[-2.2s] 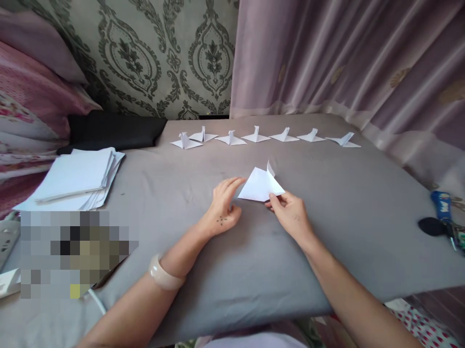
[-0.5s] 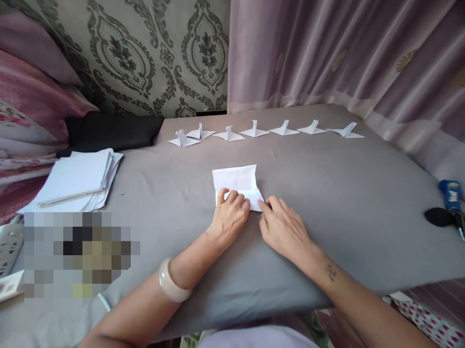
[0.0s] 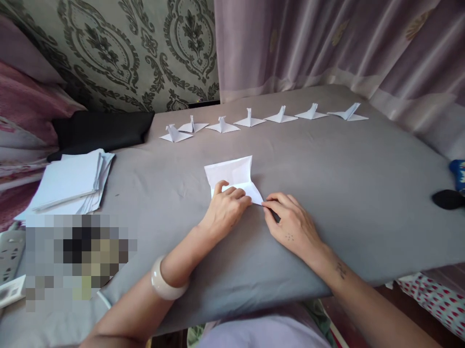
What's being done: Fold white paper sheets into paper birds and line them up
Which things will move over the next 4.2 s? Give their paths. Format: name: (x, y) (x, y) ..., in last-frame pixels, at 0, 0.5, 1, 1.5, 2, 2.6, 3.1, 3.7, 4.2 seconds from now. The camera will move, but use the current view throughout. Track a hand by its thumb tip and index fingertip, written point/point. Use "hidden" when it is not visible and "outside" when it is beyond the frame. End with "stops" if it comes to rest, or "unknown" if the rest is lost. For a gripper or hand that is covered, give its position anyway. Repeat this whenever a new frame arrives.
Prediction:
partly folded white paper: (232, 181) (232, 180) (232, 180) (232, 181) (234, 171) stops
left hand: (248, 201)/(246, 205) (242, 199)/(247, 205) (246, 195)/(249, 203) (247, 196)/(248, 202) (256, 190)/(252, 195) (260, 187)/(257, 193) (261, 184)/(257, 189) (259, 185)/(256, 191) (256, 185)/(256, 189)
right hand: (268, 209)/(261, 207) (273, 207)/(262, 207) (280, 207)/(264, 202) (264, 203)/(262, 205) (278, 201)/(264, 194) (280, 200)/(267, 197) (274, 193)/(268, 193) (269, 192)/(268, 196) (267, 189)/(266, 193)

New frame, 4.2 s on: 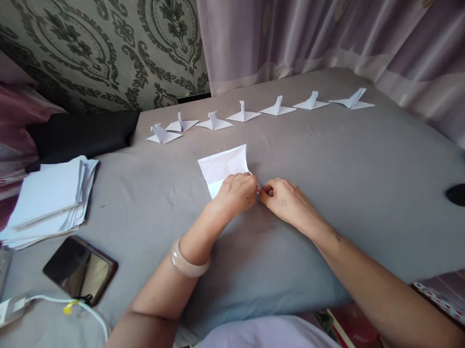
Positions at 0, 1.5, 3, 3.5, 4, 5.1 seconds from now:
left hand: (252, 189)/(252, 192) (254, 188)/(252, 192) (257, 190)/(255, 193) (256, 189)/(256, 193) (257, 190)/(254, 193) (240, 188)/(240, 192)
right hand: (263, 193)/(263, 196) (275, 194)/(266, 190) (275, 202)/(264, 198) (275, 206)/(258, 198) (273, 196)/(261, 193) (265, 206)/(249, 198)

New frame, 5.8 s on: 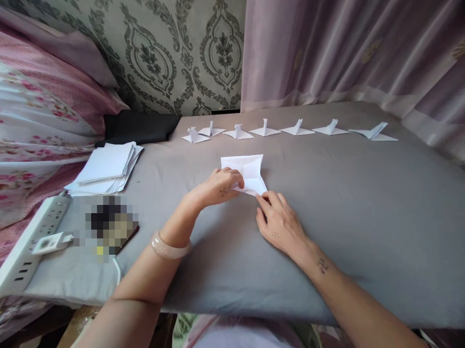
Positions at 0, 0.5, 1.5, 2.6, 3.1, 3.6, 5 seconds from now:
partly folded white paper: (244, 175) (247, 173) (246, 173) (247, 173) (251, 173) (254, 172) (256, 174)
left hand: (237, 191)/(242, 190) (234, 180)/(240, 186) (233, 184)/(238, 179) (233, 179)/(237, 174) (236, 191)/(245, 189) (244, 193)/(249, 195) (249, 197)/(245, 202)
right hand: (261, 209)/(254, 196) (258, 211)/(254, 197) (251, 209)/(253, 194) (251, 206)/(250, 191) (248, 205)/(248, 194) (255, 206)/(254, 199) (270, 200)/(266, 201)

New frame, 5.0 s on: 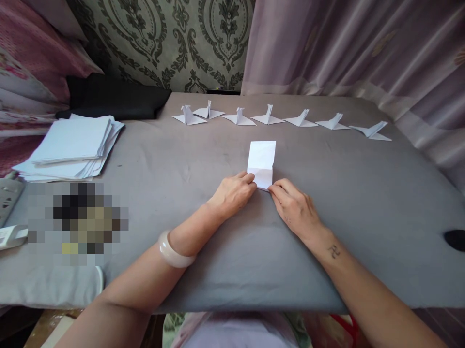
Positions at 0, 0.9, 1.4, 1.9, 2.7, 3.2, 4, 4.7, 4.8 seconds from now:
partly folded white paper: (261, 165) (259, 164) (260, 164) (259, 163) (259, 163) (260, 171) (237, 188) (236, 185) (236, 185)
left hand: (251, 189)/(247, 194) (251, 188)/(250, 192) (251, 193)/(264, 187) (236, 194)/(245, 187) (228, 177)/(238, 169) (256, 149)/(258, 156) (248, 208)/(249, 206) (206, 190)/(229, 189) (204, 191)/(231, 188)
right hand: (275, 193)/(269, 194) (277, 192)/(271, 197) (291, 195)/(278, 187) (265, 200)/(258, 188) (248, 201)/(249, 185) (275, 198)/(264, 194) (272, 204)/(255, 194) (277, 199)/(260, 189) (275, 195)/(256, 185)

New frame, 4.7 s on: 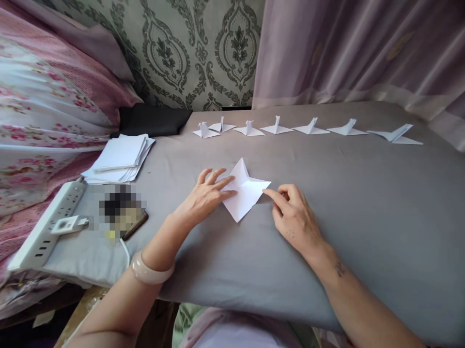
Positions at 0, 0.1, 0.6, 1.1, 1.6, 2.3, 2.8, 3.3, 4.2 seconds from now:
partly folded white paper: (242, 189) (242, 189) (240, 190) (243, 182) (245, 181) stops
left hand: (215, 193)/(236, 194) (213, 194)/(238, 192) (221, 195)/(239, 185) (251, 206)/(249, 208) (258, 197)/(251, 202) (259, 194)/(255, 198) (254, 193)/(255, 201) (255, 193)/(254, 199) (245, 191)/(244, 196)
right hand: (281, 204)/(264, 193) (279, 199)/(260, 189) (269, 202)/(264, 208) (268, 205)/(265, 205) (276, 209)/(270, 209) (272, 204)/(276, 209) (272, 201)/(276, 209) (272, 201)/(277, 209) (269, 209)/(262, 207)

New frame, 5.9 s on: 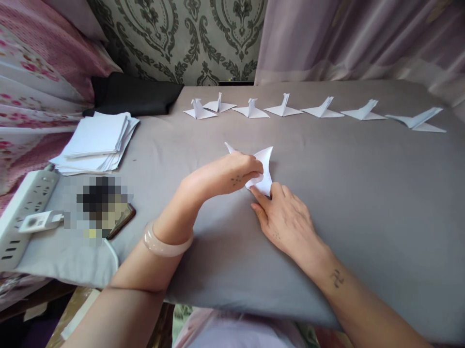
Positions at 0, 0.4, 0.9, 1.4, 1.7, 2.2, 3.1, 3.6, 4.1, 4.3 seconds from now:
left hand: (257, 174)/(257, 184) (270, 174)/(278, 179) (237, 188)/(239, 189) (249, 178)/(251, 178) (238, 186)/(241, 184) (247, 182)/(238, 188) (263, 175)/(264, 184) (272, 162)/(283, 156) (239, 184)/(244, 183) (242, 184)/(248, 184)
right hand: (258, 204)/(254, 187) (257, 204)/(255, 187) (255, 205)/(252, 187) (254, 206)/(252, 186) (256, 211)/(255, 192) (258, 212)/(260, 196) (253, 208)/(253, 190) stops

